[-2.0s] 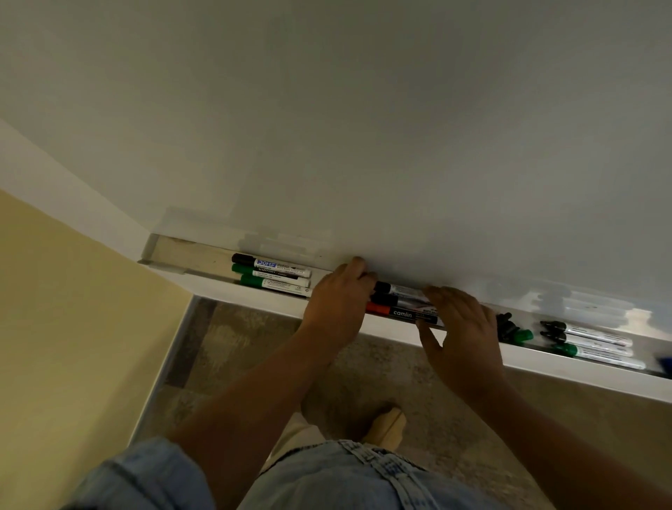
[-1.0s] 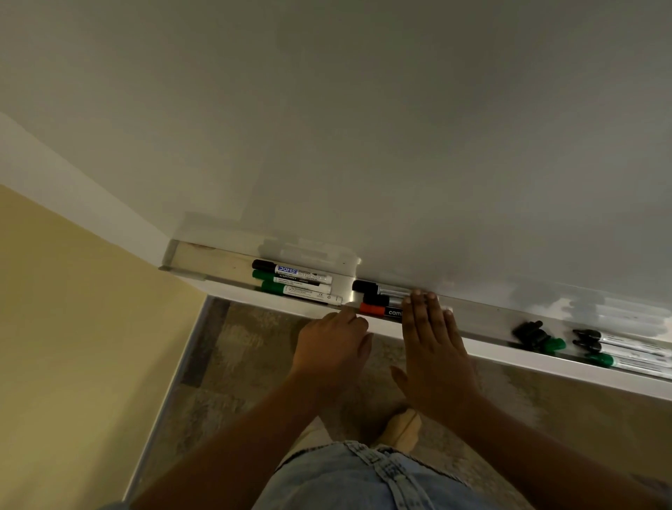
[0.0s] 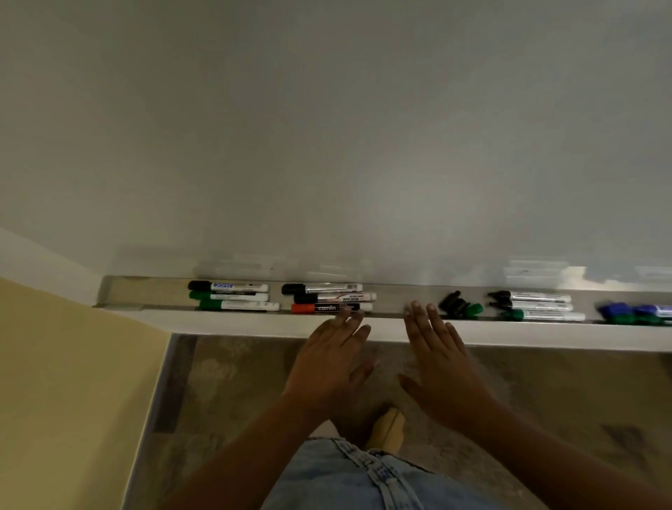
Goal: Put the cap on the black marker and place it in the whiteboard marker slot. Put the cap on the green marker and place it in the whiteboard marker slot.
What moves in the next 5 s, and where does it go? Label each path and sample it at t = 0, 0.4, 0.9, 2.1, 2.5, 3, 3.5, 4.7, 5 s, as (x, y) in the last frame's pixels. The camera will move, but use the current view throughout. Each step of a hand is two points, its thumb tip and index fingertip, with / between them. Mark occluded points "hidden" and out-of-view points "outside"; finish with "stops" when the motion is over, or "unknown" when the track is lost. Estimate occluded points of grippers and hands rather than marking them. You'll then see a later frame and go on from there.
green Camlin marker: (545, 315) (545, 315) (545, 315) (518, 312) (517, 307) (531, 292) (530, 292) (519, 287) (500, 292)
black marker with white barrel: (531, 305) (531, 305) (531, 305) (495, 313) stops
green marker cap: (472, 310) (472, 310) (472, 310) (443, 308) (442, 304) (463, 292) (490, 294) (480, 292) (463, 294)
left hand: (376, 354)/(371, 315) (384, 362)/(388, 341) (440, 323)/(442, 311) (443, 303)/(440, 299) (443, 299)/(442, 294) (460, 297)/(462, 281) (489, 297)/(488, 283) (478, 296)/(471, 280) (461, 298)/(453, 288)
right hand: (394, 374)/(411, 309) (405, 369)/(428, 313) (534, 316)/(531, 293) (510, 319)/(498, 305) (511, 317)/(501, 300) (526, 297)/(510, 285) (516, 306)/(500, 286) (504, 308)/(506, 286) (519, 310)/(518, 303)

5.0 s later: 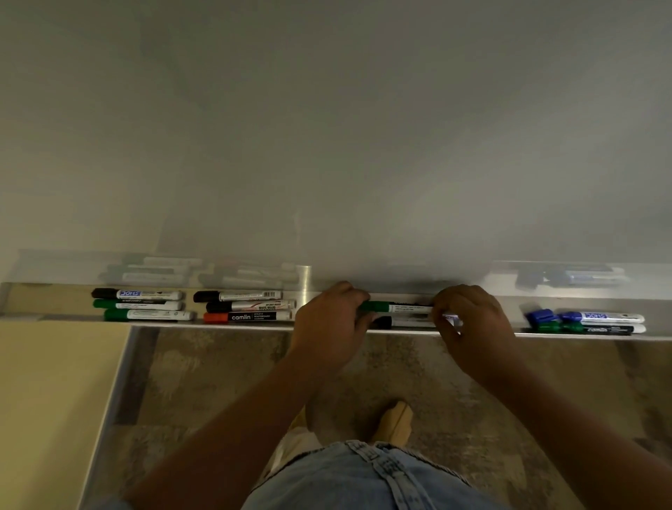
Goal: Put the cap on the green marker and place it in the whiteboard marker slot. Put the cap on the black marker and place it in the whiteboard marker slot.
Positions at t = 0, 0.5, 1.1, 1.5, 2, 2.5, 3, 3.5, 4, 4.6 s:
black DOMS marker: (452, 319) (451, 312) (454, 313) (469, 311) (458, 308) (440, 307) (409, 318) (406, 324) (434, 342) (435, 330)
black marker cap: hidden (342, 310) (342, 310) (348, 311) (348, 308) (353, 309) (369, 318) (367, 323) (413, 345) (418, 335)
left hand: (375, 310)/(371, 297) (348, 315)/(333, 297) (350, 315)/(340, 303) (353, 310)/(346, 305) (354, 309)/(347, 300) (358, 313)/(354, 305) (369, 325)/(368, 313) (376, 327)/(379, 309) (417, 353)/(423, 327) (420, 348)/(422, 316)
right hand: (438, 320)/(434, 314) (446, 318)/(445, 304) (472, 321)/(467, 306) (485, 325)/(481, 306) (472, 325)/(471, 306) (455, 321)/(452, 301) (437, 329)/(427, 306) (433, 326)/(413, 306) (394, 354)/(432, 358) (396, 339)/(433, 354)

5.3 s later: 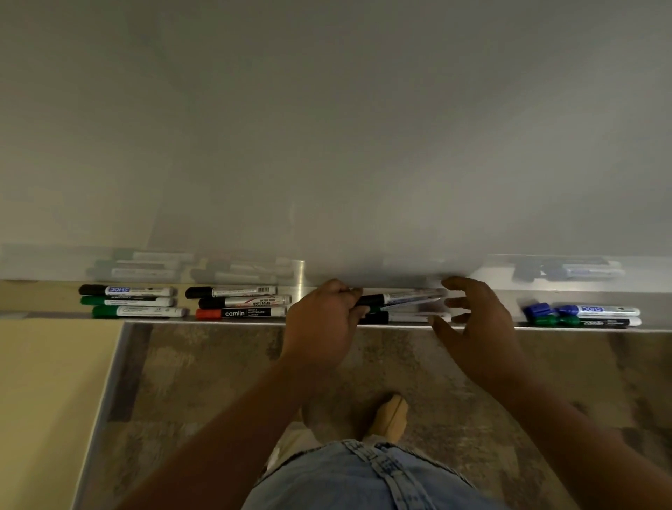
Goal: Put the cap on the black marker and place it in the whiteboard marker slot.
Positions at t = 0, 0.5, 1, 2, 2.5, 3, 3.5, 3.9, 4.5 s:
black marker with white barrel: (404, 317) (404, 317) (404, 320) (390, 320) (405, 329) (428, 338) (414, 325) (380, 312) (373, 306)
black marker cap: (321, 308) (322, 309) (316, 308) (331, 317) (369, 329) (404, 339) (388, 327) (348, 315) (341, 308)
left hand: (365, 300)/(362, 283) (341, 310)/(322, 296) (321, 308)/(317, 297) (331, 318)/(336, 300) (372, 333)/(373, 308) (396, 338)/(393, 300) (389, 327)/(390, 313) (354, 316)/(352, 301) (342, 322)/(330, 296)
right hand: (430, 319)/(441, 284) (429, 333)/(426, 312) (430, 326)/(423, 314) (412, 330)/(405, 309) (397, 337)/(389, 332) (384, 339)/(423, 353) (378, 333)/(407, 335) (405, 324)/(411, 293) (397, 348)/(431, 290)

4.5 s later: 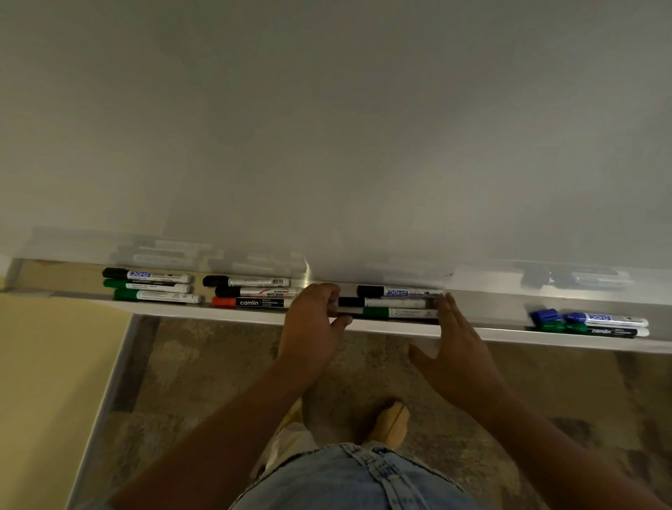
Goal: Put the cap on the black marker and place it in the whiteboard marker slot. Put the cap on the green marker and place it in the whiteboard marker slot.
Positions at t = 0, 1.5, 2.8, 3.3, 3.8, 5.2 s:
black marker with white barrel: (382, 303) (396, 303) stops
green Camlin marker: hidden (627, 334) (550, 328) (554, 329) (561, 330) (568, 310)
green marker cap: (555, 328) (555, 328) (482, 314) (486, 320) (484, 319) (499, 301)
left hand: (352, 317)/(341, 291) (551, 352)/(542, 328) (469, 316)/(464, 309) (462, 330)/(473, 316) (469, 322)/(477, 309) (489, 307)/(489, 292)
right hand: (405, 344)/(441, 289) (623, 338)/(616, 321) (541, 330)/(530, 315) (545, 332)/(534, 316) (548, 336)/(539, 321) (559, 320)/(549, 299)

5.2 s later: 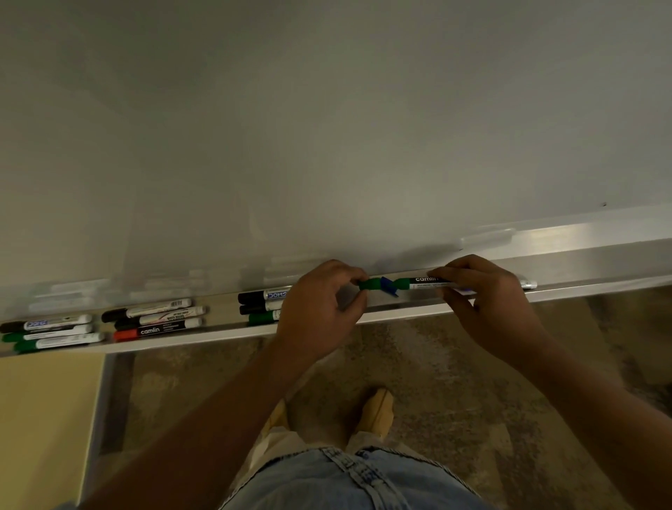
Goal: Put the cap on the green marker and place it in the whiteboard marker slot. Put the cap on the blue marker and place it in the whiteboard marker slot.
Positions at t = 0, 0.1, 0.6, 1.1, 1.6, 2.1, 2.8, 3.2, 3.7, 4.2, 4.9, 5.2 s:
green Camlin marker: (430, 281) (430, 282) (427, 299) (440, 318) (441, 297) (443, 289) (449, 285) (407, 297) stops
blue DOMS marker: (523, 285) (523, 285) (523, 285) (523, 285) (523, 285) (523, 285) (523, 285) (523, 285) (485, 287) (486, 290) (439, 305) (415, 310)
green marker cap: (370, 284) (365, 284) (396, 307) (419, 323) (413, 298) (413, 289) (420, 281) (382, 300) stops
blue marker cap: (388, 286) (388, 286) (388, 286) (388, 286) (391, 291) (393, 300) (392, 304) (358, 323) (365, 316) (364, 309) stops
left hand: (368, 292)/(367, 276) (363, 292)/(364, 277) (387, 313)/(391, 296) (400, 338)/(404, 309) (392, 293)/(394, 275) (375, 301)/(374, 297) (399, 305)/(395, 288) (363, 324)/(357, 305) (360, 319)/(361, 300) (359, 313)/(358, 299) (355, 313)/(358, 290) (355, 311)/(360, 288)
right hand: (443, 290)/(431, 271) (442, 290)/(428, 272) (394, 316)/(407, 301) (387, 324)/(428, 335) (409, 301)/(426, 304) (440, 299)/(433, 284) (444, 292)/(440, 278) (408, 305)/(400, 289) (500, 293)/(492, 273) (498, 288)/(491, 281) (471, 301)/(445, 279) (453, 312)/(421, 284)

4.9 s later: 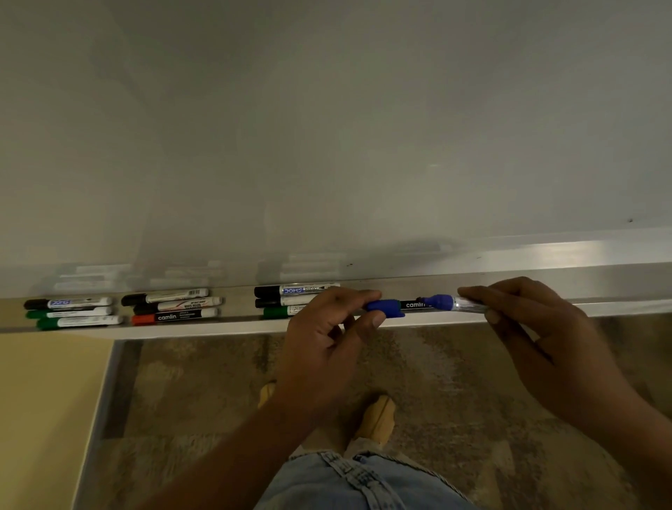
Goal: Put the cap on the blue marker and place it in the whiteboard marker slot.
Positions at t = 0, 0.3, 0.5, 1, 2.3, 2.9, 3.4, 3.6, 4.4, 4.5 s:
black DOMS marker: (68, 303) (68, 303) (68, 303) (68, 303) (68, 303) (68, 303) (68, 303) (68, 304) (96, 302) (101, 302)
green marker with black and white barrel: (69, 312) (69, 312) (69, 312) (69, 312) (69, 312) (69, 312) (69, 312) (71, 314) (98, 312) (103, 313)
green marker with white barrel: (79, 322) (79, 322) (79, 322) (79, 322) (79, 322) (79, 322) (79, 322) (78, 322) (96, 321) (102, 321)
blue DOMS marker: (466, 305) (440, 308) (419, 311) (420, 336) (410, 295) (402, 290) (402, 290) (407, 293) (399, 295) (394, 294)
blue marker cap: (384, 308) (383, 306) (389, 311) (406, 340) (387, 289) (382, 289) (382, 289) (384, 292) (379, 296) (373, 296)
left hand: (375, 311)/(380, 288) (376, 309)/(381, 286) (383, 315)/(388, 288) (401, 344)/(381, 268) (315, 349)/(310, 325) (84, 343)/(60, 326) (94, 327)/(44, 294) (97, 331)/(34, 297) (120, 338)/(42, 296) (124, 338)/(49, 296)
right hand: (492, 307)/(466, 284) (472, 316)/(441, 287) (437, 318)/(422, 294) (378, 357)/(424, 356) (432, 306)/(429, 286) (372, 337)/(418, 284) (366, 340)/(419, 287) (373, 341)/(433, 290) (369, 329)/(424, 280) (366, 330)/(418, 281)

